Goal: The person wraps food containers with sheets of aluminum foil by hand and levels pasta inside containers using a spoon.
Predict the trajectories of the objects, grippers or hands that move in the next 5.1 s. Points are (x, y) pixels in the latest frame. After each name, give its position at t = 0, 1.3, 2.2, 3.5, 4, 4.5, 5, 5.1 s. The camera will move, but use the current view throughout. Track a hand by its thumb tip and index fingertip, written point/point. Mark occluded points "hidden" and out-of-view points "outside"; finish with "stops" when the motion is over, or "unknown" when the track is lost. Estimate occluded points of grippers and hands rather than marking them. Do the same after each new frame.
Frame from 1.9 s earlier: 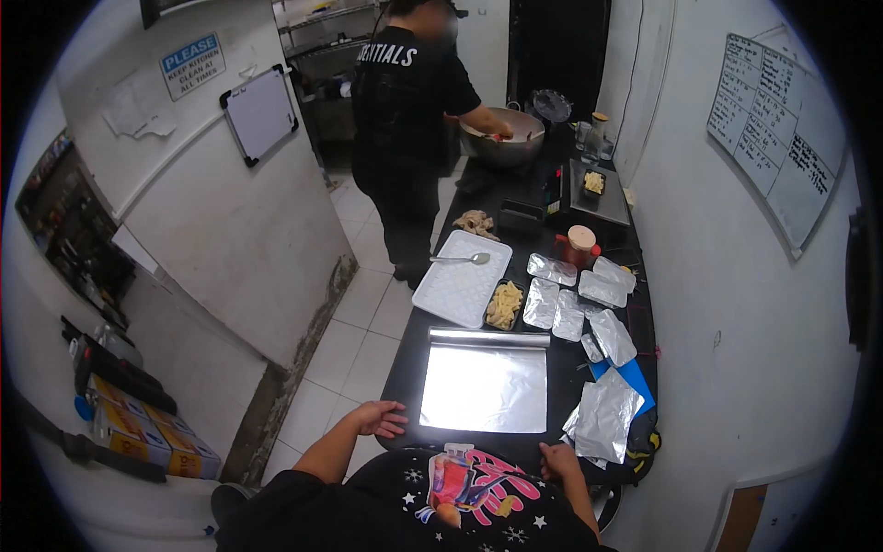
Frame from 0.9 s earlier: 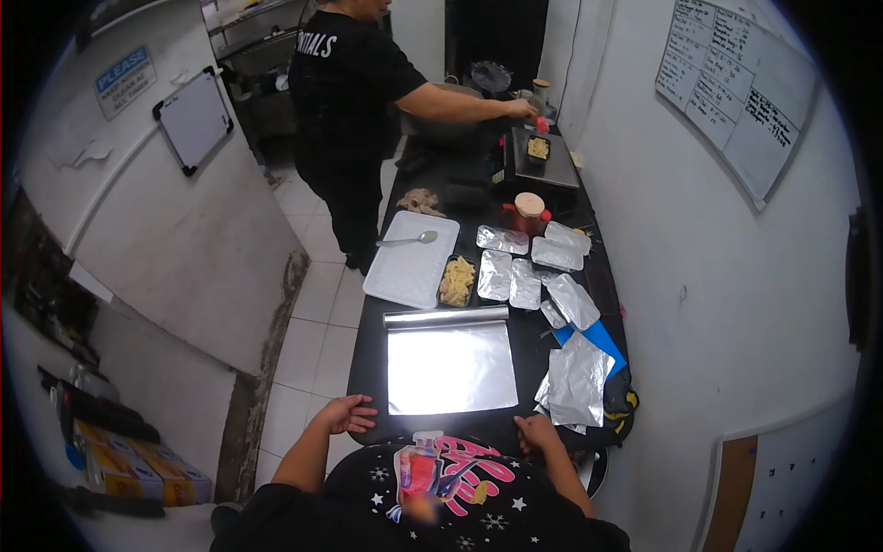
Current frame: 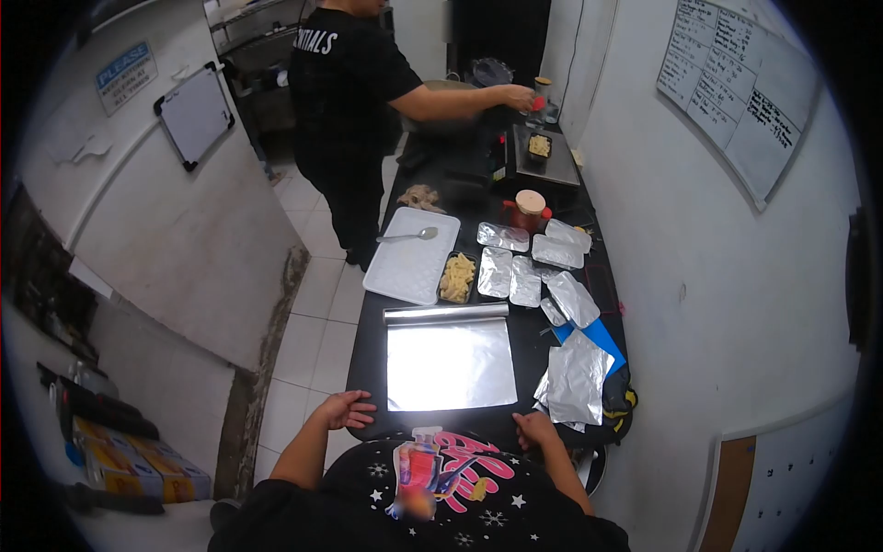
aluminum foil roll: (447, 315) (447, 315) (447, 315) (447, 315) (447, 315) (436, 318) stops
left hand: (358, 391)/(367, 396) (359, 392)/(369, 397) (360, 392)/(369, 397) (357, 382)/(362, 387) (357, 348)/(349, 339) (382, 351)/(374, 335) (388, 341)/(385, 323) (388, 338)/(385, 320)
right hand: (514, 415)/(519, 434) (515, 415)/(521, 434) (515, 415)/(520, 435) (515, 417)/(519, 435) (517, 419)/(522, 434) (494, 369)/(504, 375) (480, 337)/(473, 322) (480, 338)/(472, 324)

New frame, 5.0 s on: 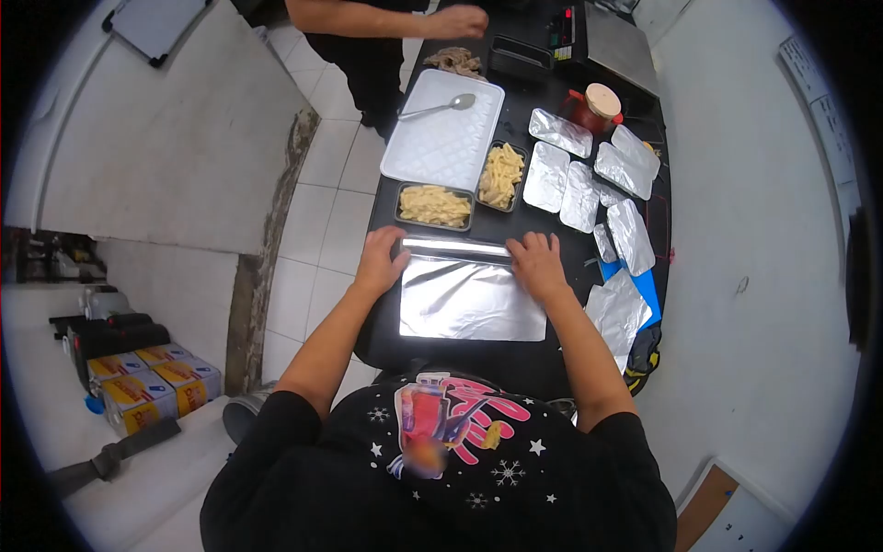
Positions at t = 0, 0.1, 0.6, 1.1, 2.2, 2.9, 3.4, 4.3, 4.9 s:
aluminum foil roll: (462, 250) (465, 249) (473, 256) (482, 283) (489, 299) (494, 207) (479, 231) (492, 255) (489, 275)
left hand: (405, 254)/(403, 233) (406, 252)/(403, 230) (418, 273)/(422, 249) (463, 296)/(473, 272) (464, 305)/(485, 279) (487, 267)/(478, 214) (485, 266)/(481, 213) (492, 244)/(480, 231) (480, 228)/(527, 234)
right hand: (519, 262)/(513, 242) (518, 262)/(511, 244) (512, 259)/(506, 241) (517, 293)/(510, 273) (532, 332)/(546, 293) (605, 321)/(602, 260) (626, 275)/(597, 282) (597, 288)/(581, 300) (560, 318)/(573, 272)

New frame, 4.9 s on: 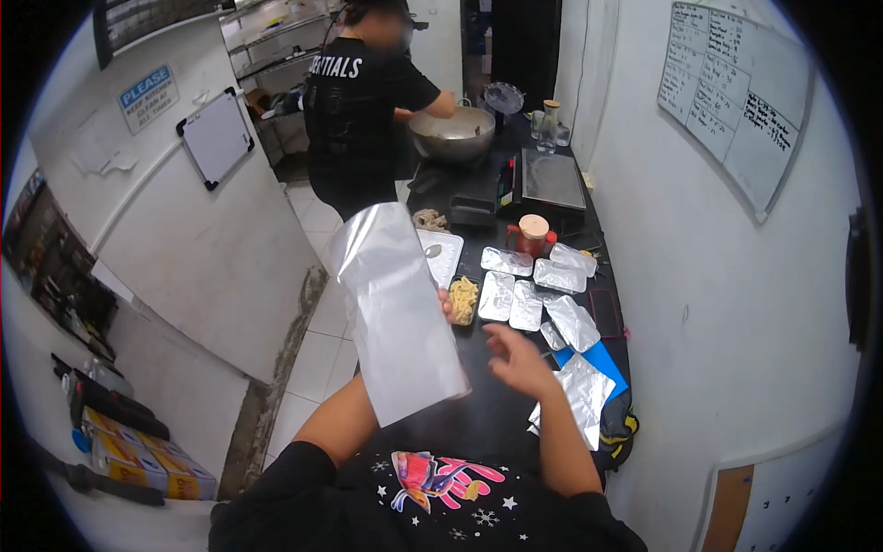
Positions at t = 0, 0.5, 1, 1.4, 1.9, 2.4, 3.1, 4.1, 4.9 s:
aluminum foil roll: (414, 310) (437, 296) (439, 299) (436, 309) (447, 332) (502, 327) (627, 310) (629, 317) (629, 317)
left hand: (414, 295)/(442, 295) (409, 267)/(425, 258) (431, 263)/(441, 261) (414, 263)/(428, 261) (436, 286)/(448, 279) (472, 295)/(465, 291) (406, 354)/(395, 347) (379, 274)/(381, 266) (397, 267)/(395, 268)
right hand: (483, 357)/(489, 326) (476, 359)/(488, 337) (478, 368)/(476, 356) (471, 381)/(472, 361) (471, 408)/(472, 385) (514, 391)/(536, 366) (623, 341)/(639, 333) (569, 327)/(574, 311) (487, 381)/(487, 371)

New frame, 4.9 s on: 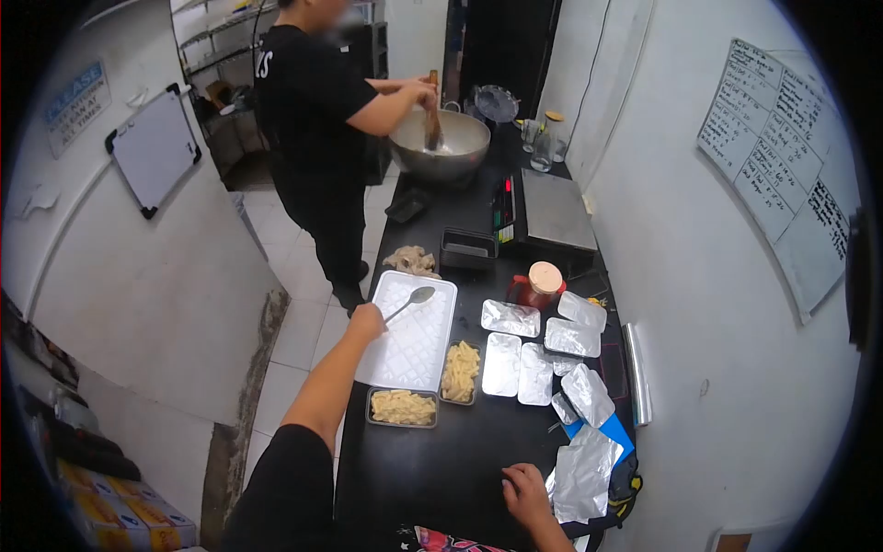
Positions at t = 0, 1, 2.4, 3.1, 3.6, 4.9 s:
metal spoon: (406, 306) (502, 461) (524, 479) (470, 488) (463, 484) (460, 493)
black container of pasta: (403, 408) (403, 408) (420, 450) (433, 483) stops
left hand: (379, 326)/(377, 325) (483, 503)/(474, 499) (396, 474)/(400, 429) (414, 513)/(405, 464) stops
right hand: (505, 483)/(506, 472) (482, 491)/(480, 488) (513, 508)/(515, 507) (490, 507)/(480, 497) (486, 499)/(476, 489) (484, 506)/(472, 498)

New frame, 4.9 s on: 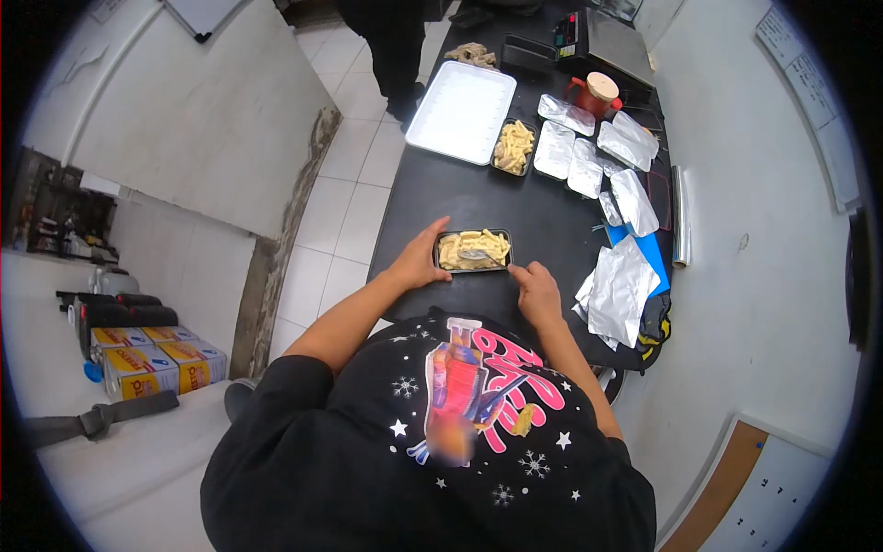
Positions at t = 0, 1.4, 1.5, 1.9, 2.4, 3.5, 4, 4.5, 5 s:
metal spoon: (499, 264) (497, 251) (508, 262) (510, 257) (508, 244) (503, 256) (533, 252) (521, 258) (512, 256)
right hand: (522, 280)/(512, 268) (522, 266)/(512, 259) (536, 270)/(524, 264) (534, 265)/(526, 258) (533, 261)/(524, 249) (522, 267)/(511, 256) (552, 262)/(546, 256) (549, 264)/(539, 260) (532, 257)/(523, 256)

